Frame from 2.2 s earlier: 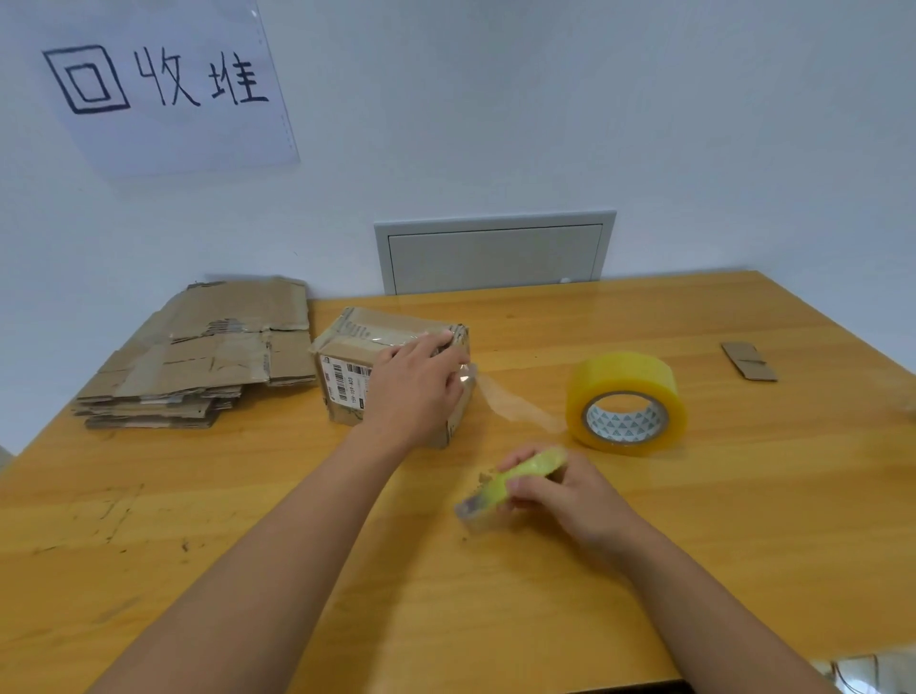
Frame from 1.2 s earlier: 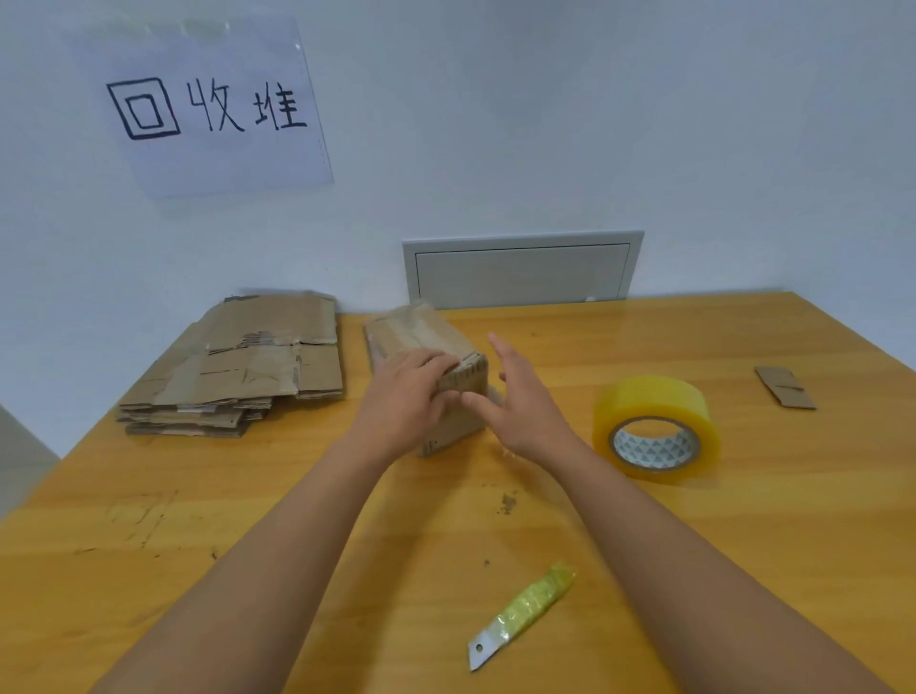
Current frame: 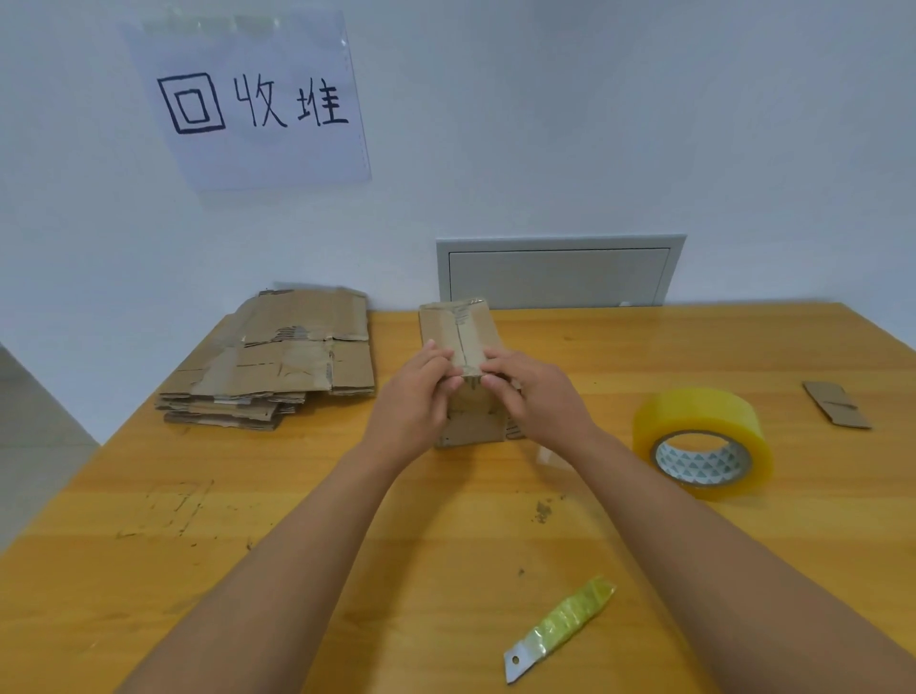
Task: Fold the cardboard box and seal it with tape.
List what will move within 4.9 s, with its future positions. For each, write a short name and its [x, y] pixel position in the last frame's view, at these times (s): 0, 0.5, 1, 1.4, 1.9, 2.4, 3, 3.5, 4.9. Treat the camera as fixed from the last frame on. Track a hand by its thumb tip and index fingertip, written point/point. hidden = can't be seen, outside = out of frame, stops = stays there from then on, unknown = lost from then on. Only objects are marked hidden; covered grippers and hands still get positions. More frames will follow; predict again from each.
roll of yellowish clear tape: [701, 442] [701, 442] [695, 449] [700, 452] [700, 450] [722, 470] [742, 447] [623, 404] [604, 397]
left hand: [452, 381]/[456, 379] [443, 379]/[448, 361] [557, 438]/[539, 460] [532, 443]/[534, 454] [549, 435]/[537, 456] [546, 439]/[544, 451] [533, 387]/[535, 406] [416, 379]/[400, 413] [355, 387]/[356, 369]
right hand: [487, 380]/[478, 370] [520, 376]/[519, 333] [646, 407]/[659, 392] [652, 405]/[664, 388] [652, 404]/[666, 388] [686, 461]/[700, 441] [720, 446]/[752, 417] [623, 393]/[628, 360] [584, 404]/[571, 346]

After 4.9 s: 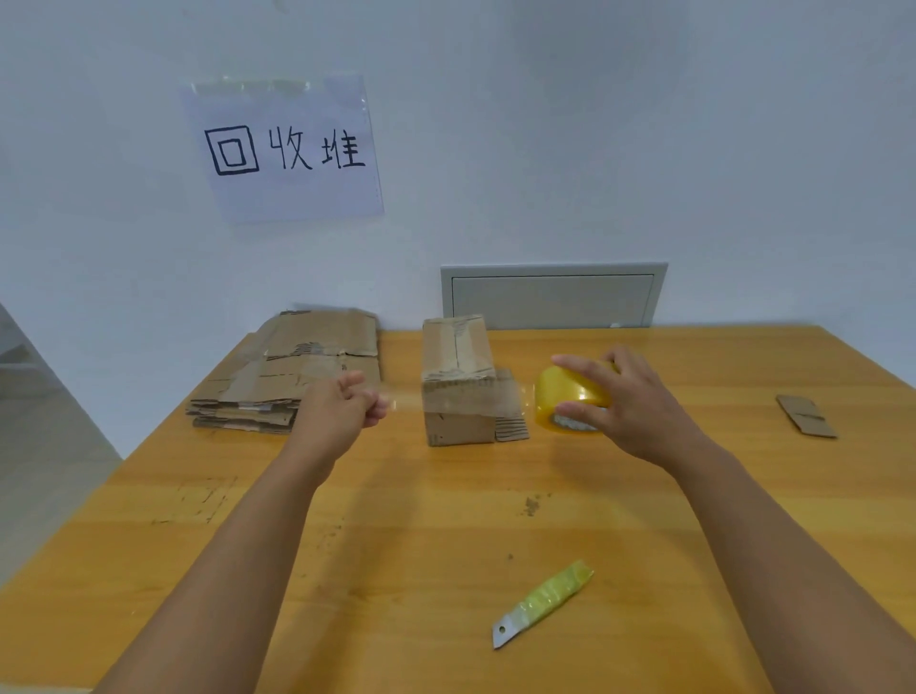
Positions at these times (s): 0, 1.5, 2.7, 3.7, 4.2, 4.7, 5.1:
roll of yellowish clear tape: [578, 396] [617, 444] [577, 403] [574, 407] [570, 407] [575, 430] [579, 433]
left hand: [367, 390]/[367, 376] [419, 407]/[422, 422] [416, 373]/[408, 377] [467, 409]/[466, 375] [506, 398]/[479, 379] [476, 402]/[465, 390] [468, 404]/[461, 395]
right hand: [562, 404]/[554, 356] [578, 424]/[605, 395] [577, 364]/[583, 367] [573, 370]/[578, 365] [562, 380]/[573, 356] [593, 425]/[586, 381] [595, 446]/[602, 418]

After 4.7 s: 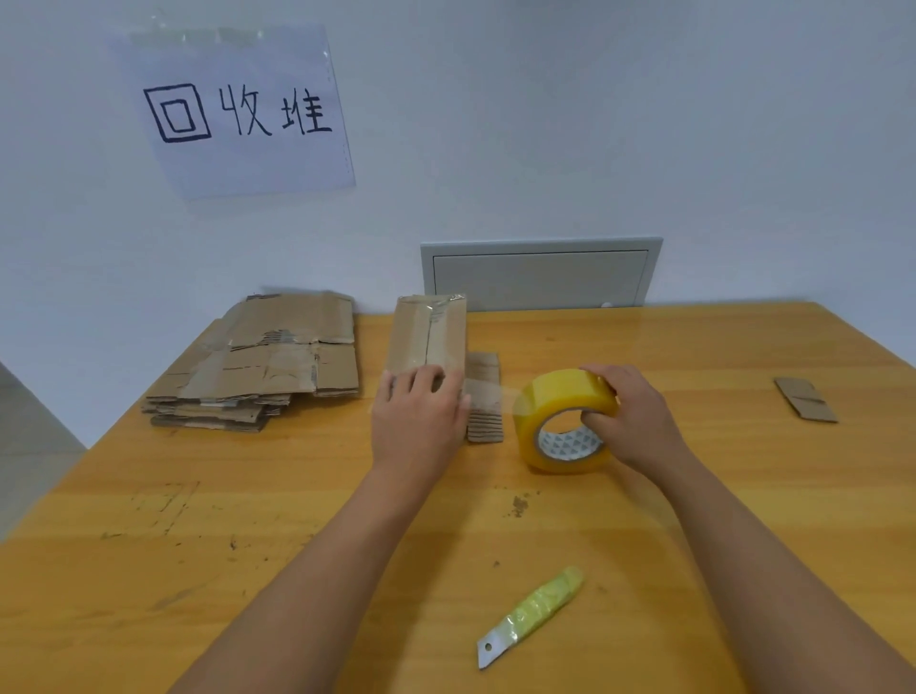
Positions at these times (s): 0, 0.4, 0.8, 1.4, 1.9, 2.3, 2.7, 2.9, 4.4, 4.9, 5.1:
roll of yellowish clear tape: [565, 421] [582, 435] [662, 440] [671, 448] [565, 432] stops
yellow-handled knife blade: [530, 615] [530, 615] [530, 615] [530, 615] [530, 615] [537, 609] [515, 546] [521, 530] [492, 419] [490, 419] [494, 427]
left hand: [458, 396]/[447, 382] [450, 398]/[442, 388] [445, 397]/[439, 387] [450, 402]/[445, 385] [439, 413]/[442, 377] [437, 409]/[442, 375] [447, 415]/[441, 377] [447, 413]/[442, 376] [434, 399]/[432, 373] stops
right hand: [585, 417]/[578, 369] [588, 439]/[594, 409] [659, 438]/[675, 404] [649, 443]/[698, 395] [555, 530]/[531, 520] [541, 599]/[522, 573] [541, 576]/[529, 555] [535, 556]/[504, 535] [482, 417]/[472, 395] [480, 420]/[468, 398] [484, 428]/[468, 414]

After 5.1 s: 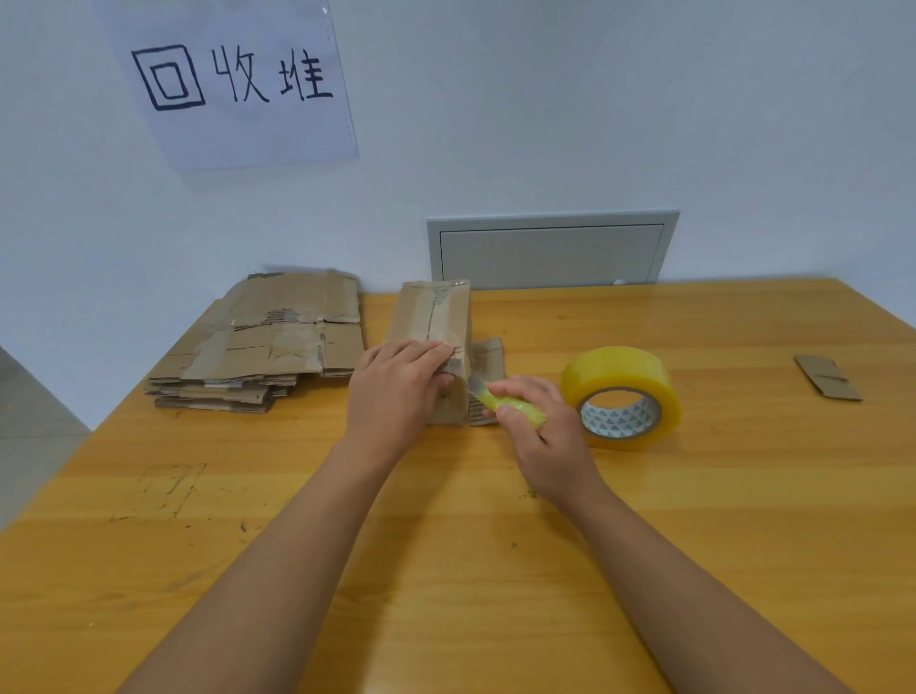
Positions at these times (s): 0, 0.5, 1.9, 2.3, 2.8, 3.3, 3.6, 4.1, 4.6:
yellow-handled knife blade: [511, 406] [491, 500] [491, 515] stops
left hand: [443, 378]/[442, 350] [438, 368]/[438, 342] [439, 362]/[439, 335] [444, 360]/[442, 333] [443, 365]/[403, 308] [434, 398]/[377, 343] [410, 394]/[398, 366] [401, 378]/[402, 367] [407, 375]/[401, 364]
right hand: [500, 407]/[483, 392] [499, 490]/[496, 477] [494, 430]/[501, 438] [493, 433]/[488, 396] [458, 368]/[463, 339] [480, 392]/[467, 347] [482, 387]/[470, 351] [488, 364]/[481, 345] [476, 369]/[477, 350]

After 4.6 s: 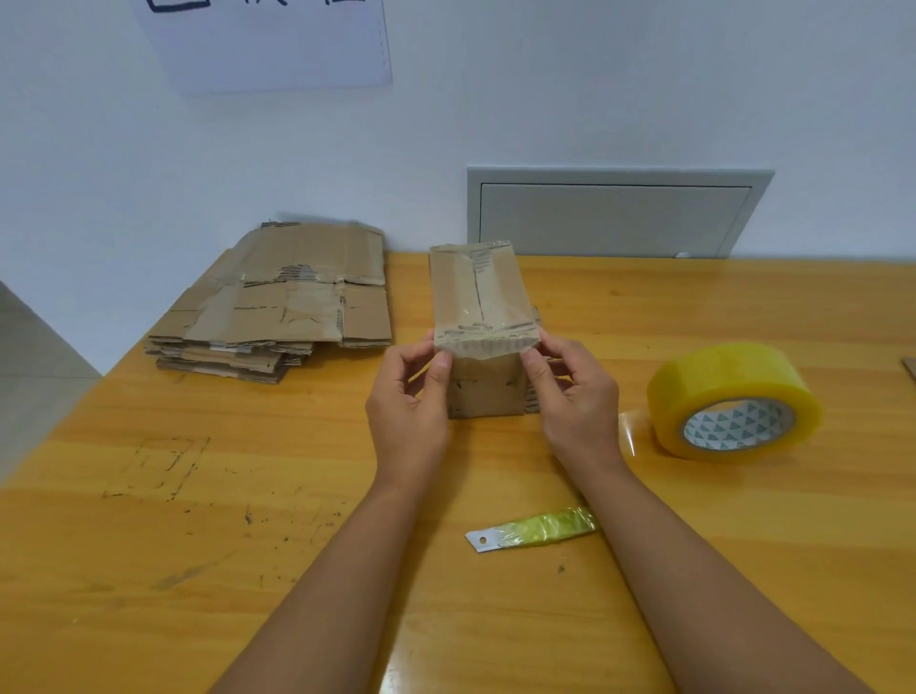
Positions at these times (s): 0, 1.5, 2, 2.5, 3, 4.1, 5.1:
left hand: [443, 356]/[437, 343] [462, 347]/[450, 322] [455, 355]/[448, 345] [442, 358]/[454, 338] [435, 358]/[448, 337] [461, 343]/[426, 297] [413, 353]/[417, 320]
right hand: [526, 353]/[529, 330] [502, 352]/[521, 313] [510, 355]/[507, 333] [522, 357]/[505, 336] [536, 362]/[519, 341] [514, 298]/[544, 293] [495, 352]/[506, 308]

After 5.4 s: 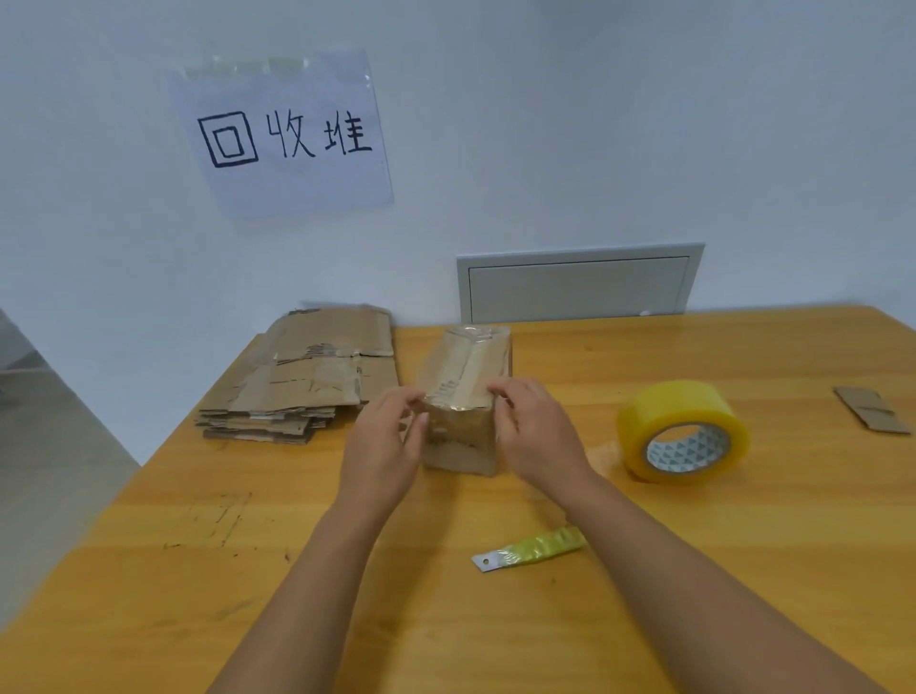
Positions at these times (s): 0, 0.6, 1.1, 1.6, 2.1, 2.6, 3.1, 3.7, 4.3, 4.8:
small cardboard box: [465, 396] [478, 390] stops
roll of yellowish clear tape: [683, 431] [683, 431] [683, 431] [683, 431] [683, 431] [683, 431] [670, 439] [667, 435] [614, 375] [607, 363]
left hand: [421, 414]/[424, 391] [449, 408]/[450, 401] [447, 404]/[459, 389] [458, 426]/[451, 392] [463, 453]/[454, 405] [461, 459]/[446, 394] [553, 468]/[544, 461] [538, 469]/[538, 480] [448, 435]/[463, 386] [435, 385]/[436, 382]
right hand: [501, 397]/[487, 383] [520, 397]/[514, 400] [516, 401]/[510, 379] [518, 421]/[511, 384] [515, 446]/[510, 392] [570, 412]/[564, 368] [633, 402]/[652, 379] [660, 430]/[674, 407] [610, 364]/[627, 345] [593, 340]/[621, 333]

